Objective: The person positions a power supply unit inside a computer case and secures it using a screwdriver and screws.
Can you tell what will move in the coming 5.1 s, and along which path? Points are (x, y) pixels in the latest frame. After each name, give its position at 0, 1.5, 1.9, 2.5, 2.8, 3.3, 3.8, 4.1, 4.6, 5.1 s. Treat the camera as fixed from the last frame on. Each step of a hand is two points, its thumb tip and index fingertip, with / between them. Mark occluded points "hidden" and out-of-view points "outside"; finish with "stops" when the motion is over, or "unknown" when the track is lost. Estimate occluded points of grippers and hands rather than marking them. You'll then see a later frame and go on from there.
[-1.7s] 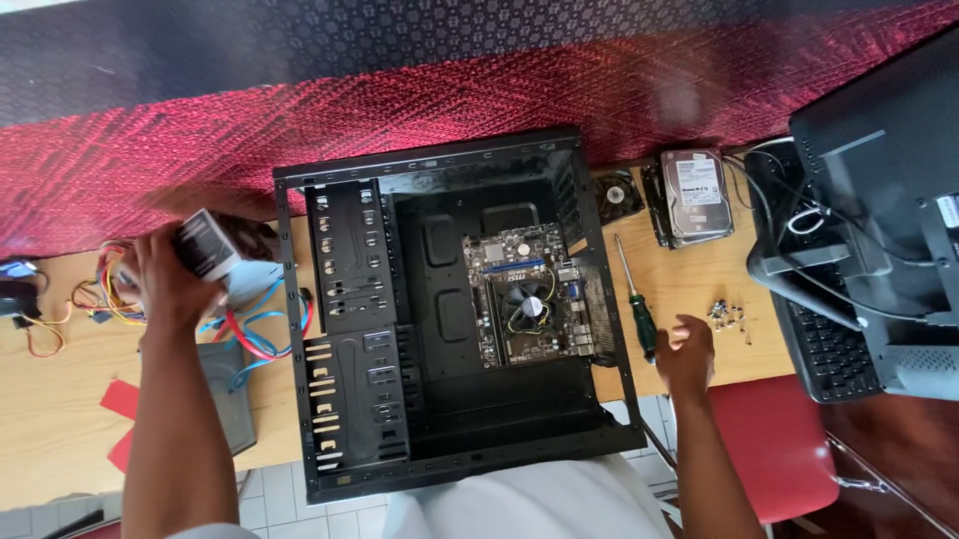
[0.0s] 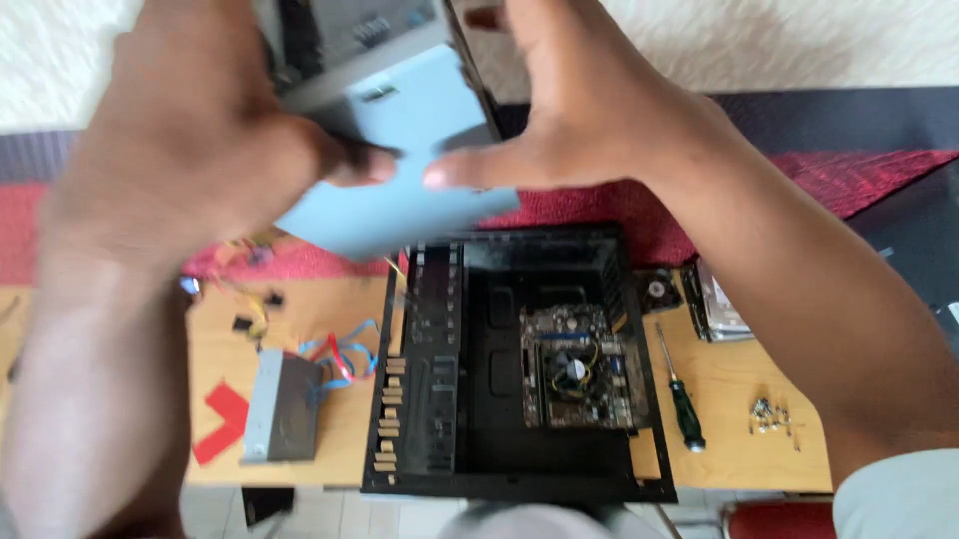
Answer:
grey power supply unit with cables: (382, 127) hidden (827, 413) (644, 386) (601, 370) (595, 393) (589, 409) (569, 401) (565, 412) (574, 433)
left hand: (374, 186)/(339, 32) (601, 312)/(617, 294) (560, 295)/(568, 293) (494, 307)/(497, 302) (499, 301)/(489, 297) (516, 318)/(500, 313) (533, 339)/(552, 303) (528, 433)/(549, 335) (536, 446)/(556, 360) (533, 458)/(558, 394)

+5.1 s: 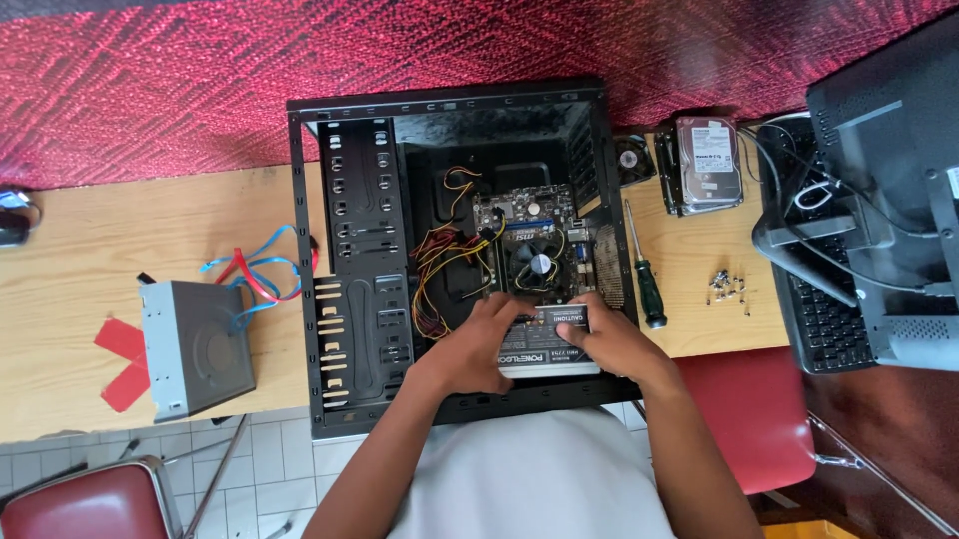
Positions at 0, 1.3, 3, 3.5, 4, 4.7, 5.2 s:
grey power supply unit with cables: (545, 338) (541, 348) (576, 347) stops
green-handled screwdriver: (643, 268) (643, 268) (643, 268) (643, 268) (643, 268) (702, 241) (747, 248)
left hand: (509, 385)/(532, 310) (537, 352)/(495, 319) unknown
right hand: (564, 321)/(570, 307) (645, 334)/(614, 326) outside/(653, 522) unknown

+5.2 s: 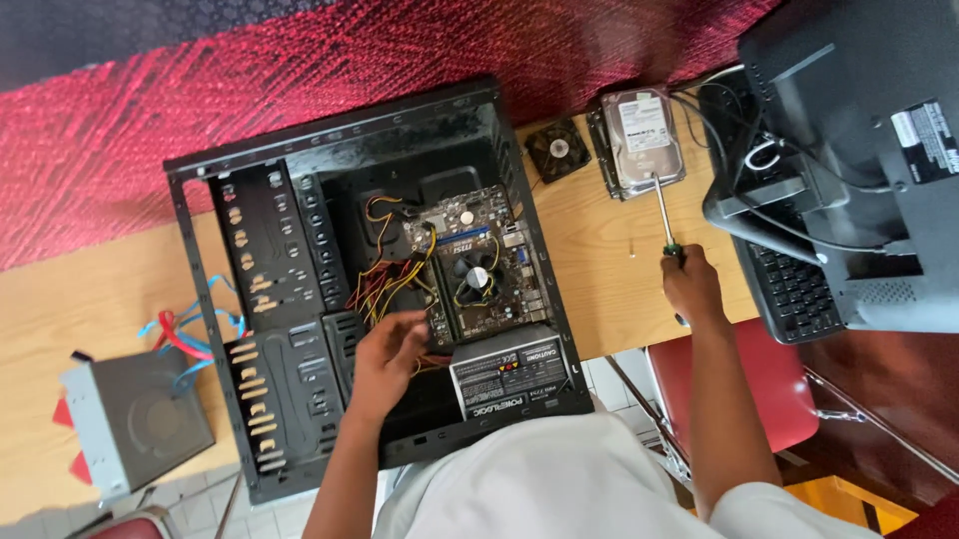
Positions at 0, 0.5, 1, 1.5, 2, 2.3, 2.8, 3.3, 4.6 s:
grey power supply unit with cables: (509, 376) (521, 369) (516, 371) (521, 376) (521, 376) (521, 376) (521, 376) (532, 370) (539, 374)
open black computer case: (382, 296) (382, 296) (382, 296) (397, 289) (386, 343) (403, 290) (396, 280) stops
green-handled screwdriver: (671, 247) (603, 284) (619, 304) (619, 304) (619, 304) (619, 304) (619, 304) (619, 304) (759, 380)
left hand: (421, 330)/(425, 317) (510, 382)/(476, 334) (512, 384)/(452, 343) (247, 330)/(221, 320) (248, 432)/(218, 430) (239, 324)/(246, 323) (487, 377)/(459, 322) (522, 372)/(492, 343) (511, 425)/(476, 340)
right hand: (660, 262)/(667, 263) (600, 302)/(608, 280) (593, 359)/(579, 331) (572, 356)/(577, 305) (567, 341)/(563, 296) (572, 354)/(581, 311) (630, 357)/(617, 336) (631, 372)/(595, 355) (716, 380)/(732, 375)

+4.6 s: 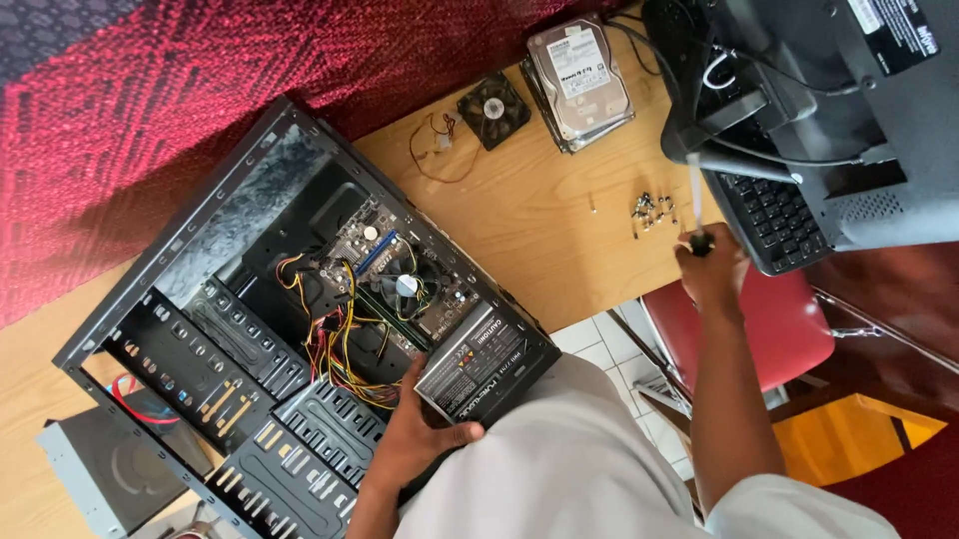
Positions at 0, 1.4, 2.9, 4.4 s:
grey power supply unit with cables: (474, 367) (457, 382) stops
green-handled screwdriver: (700, 237) (692, 229) (497, 423) (535, 419)
small metal screw: hidden hidden (418, 409) (446, 431)
left hand: (480, 424)/(422, 357) (383, 388)/(382, 368) (429, 419)/(414, 403) (455, 443)/(447, 422)
right hand: (677, 249)/(688, 236) (644, 221)/(662, 232) (560, 392)/(531, 362) (579, 382)/(559, 374)

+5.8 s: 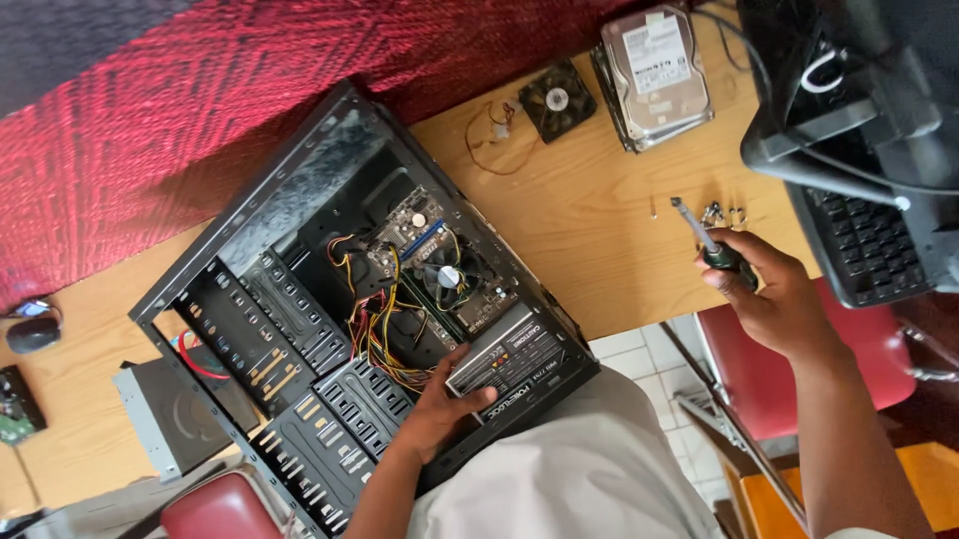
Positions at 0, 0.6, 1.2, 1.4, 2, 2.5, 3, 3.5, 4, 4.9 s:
grey power supply unit with cables: (505, 367) (511, 367) (509, 361) (510, 359) (509, 362) (510, 370) (508, 371) (510, 367) (511, 371) (514, 345)
green-handled screwdriver: (713, 250) (681, 261) (665, 251) (665, 249) (654, 264) (651, 270) (648, 271) (651, 238) (645, 227) (646, 251)
small metal screw: (674, 202) (599, 247) (575, 244) (576, 245) (571, 282) (562, 291) (557, 294) (570, 253) (572, 244) hidden
left hand: (492, 391)/(469, 346) (500, 381)/(485, 333) (493, 374)/(480, 337) (491, 369)/(480, 335) (493, 367)/(474, 341) (492, 369)/(470, 346) (490, 369)/(467, 349) (491, 367)/(472, 344) (488, 367)/(471, 351) (507, 404)/(480, 336)
right hand: (713, 273)/(705, 239) (692, 275)/(679, 234) (673, 265)/(668, 239) (674, 260)/(666, 235) (667, 266)/(651, 250) (672, 263)/(645, 262) (692, 274)/(644, 252) (662, 230)/(649, 228) (645, 217)/(642, 219) (683, 251)/(643, 237)

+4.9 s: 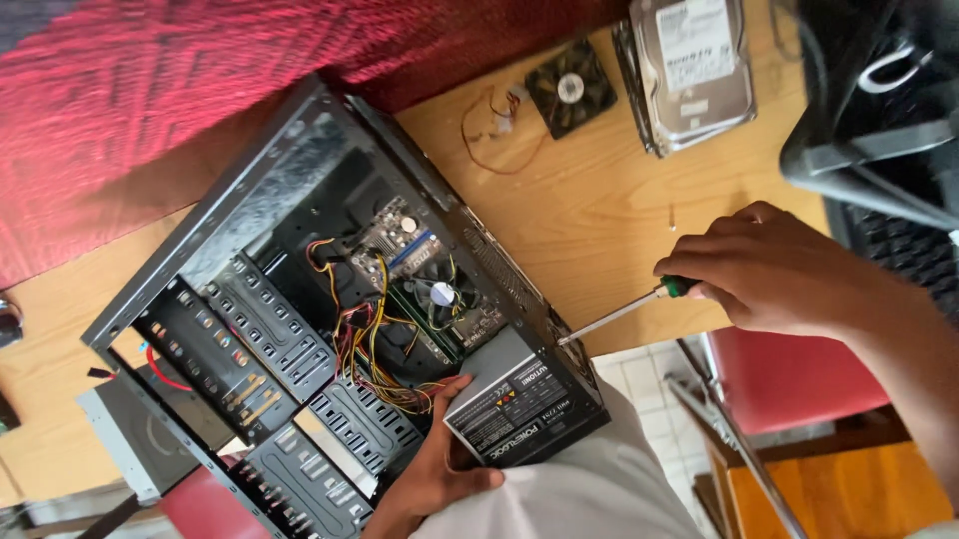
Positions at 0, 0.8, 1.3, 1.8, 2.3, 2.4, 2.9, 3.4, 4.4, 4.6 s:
green-handled screwdriver: (662, 290) (662, 268) (654, 265) (664, 273) (658, 273) (658, 276) (662, 273) (660, 271) (662, 281) (661, 282)
right hand: (705, 295)/(660, 273) (712, 261)/(684, 252) (697, 263)/(655, 247) (694, 284)/(685, 255) (687, 292)/(661, 264) (685, 295)/(660, 267) (745, 261)/(687, 253) (702, 291)/(688, 248) (673, 295)/(681, 268) (711, 317)/(665, 237)

